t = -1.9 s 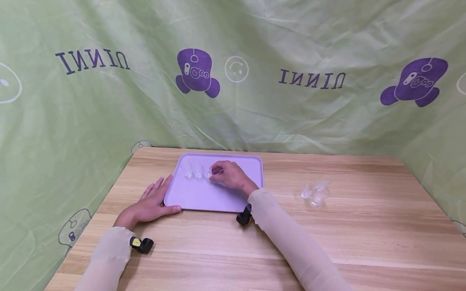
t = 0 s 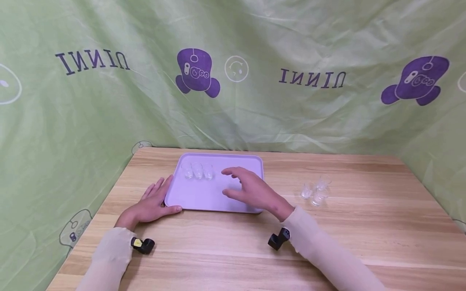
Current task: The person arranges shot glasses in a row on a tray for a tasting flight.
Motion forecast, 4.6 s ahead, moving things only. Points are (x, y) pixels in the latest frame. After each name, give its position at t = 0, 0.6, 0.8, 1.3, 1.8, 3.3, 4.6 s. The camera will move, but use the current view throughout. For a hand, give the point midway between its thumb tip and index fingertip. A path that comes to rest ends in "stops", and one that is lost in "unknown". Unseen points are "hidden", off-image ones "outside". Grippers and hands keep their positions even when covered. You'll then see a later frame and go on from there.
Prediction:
right hand: (222, 183) (247, 185) (257, 184) (282, 178) (296, 179) (319, 178) (328, 184)

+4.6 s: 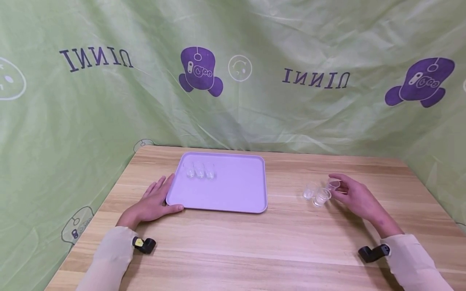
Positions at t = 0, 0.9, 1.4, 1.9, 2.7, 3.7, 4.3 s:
clear shot glass: (332, 187) (332, 186) (332, 183) (333, 177) (309, 167) (270, 164) (249, 167)
right hand: (331, 185) (332, 187) (332, 185) (331, 178) (307, 168) (268, 166) (245, 172)

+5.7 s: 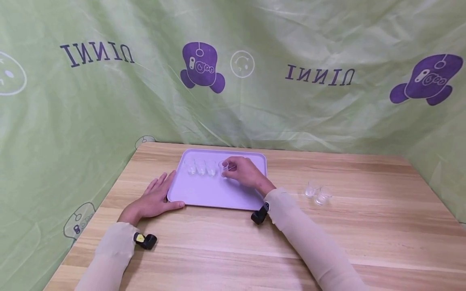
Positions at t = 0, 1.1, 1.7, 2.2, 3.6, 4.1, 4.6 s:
right hand: (222, 172) (220, 171) (219, 172) (220, 168) (232, 175) (250, 184) (276, 180)

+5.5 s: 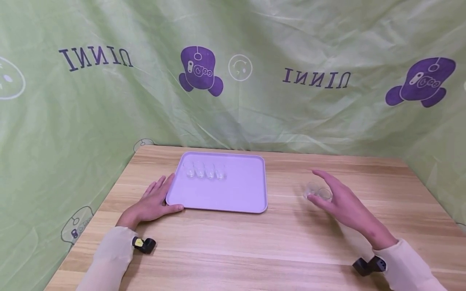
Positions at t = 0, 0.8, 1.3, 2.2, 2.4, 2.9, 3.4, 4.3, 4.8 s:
clear shot glass: (323, 196) (323, 196) (321, 197) (326, 198) (329, 195) (307, 213) (307, 213) (312, 221) (312, 220)
right hand: (311, 183) (321, 192) (320, 197) (324, 198) (326, 196) (324, 194) (315, 206) (308, 224) (305, 223)

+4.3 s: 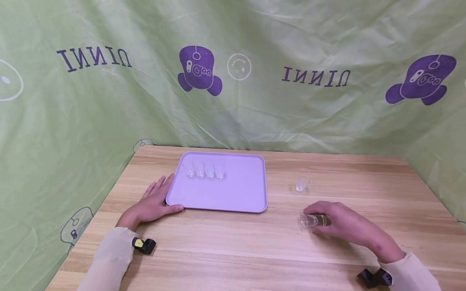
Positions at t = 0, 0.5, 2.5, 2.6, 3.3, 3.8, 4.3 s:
clear shot glass: (312, 221) (312, 219) (281, 186) (279, 184) (252, 176) (240, 174) (235, 171)
right hand: (309, 224) (305, 223) (278, 187) (275, 186) (248, 178) (236, 175) (231, 173)

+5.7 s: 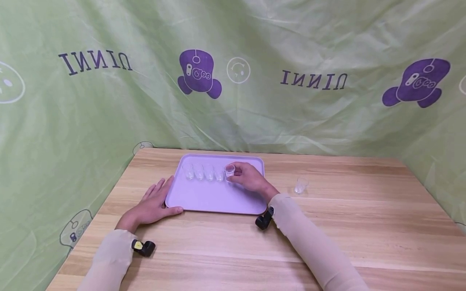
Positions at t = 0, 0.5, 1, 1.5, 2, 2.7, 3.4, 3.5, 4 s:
right hand: (226, 176) (228, 172) (238, 167) (261, 171) (285, 172) (291, 182) (294, 184) stops

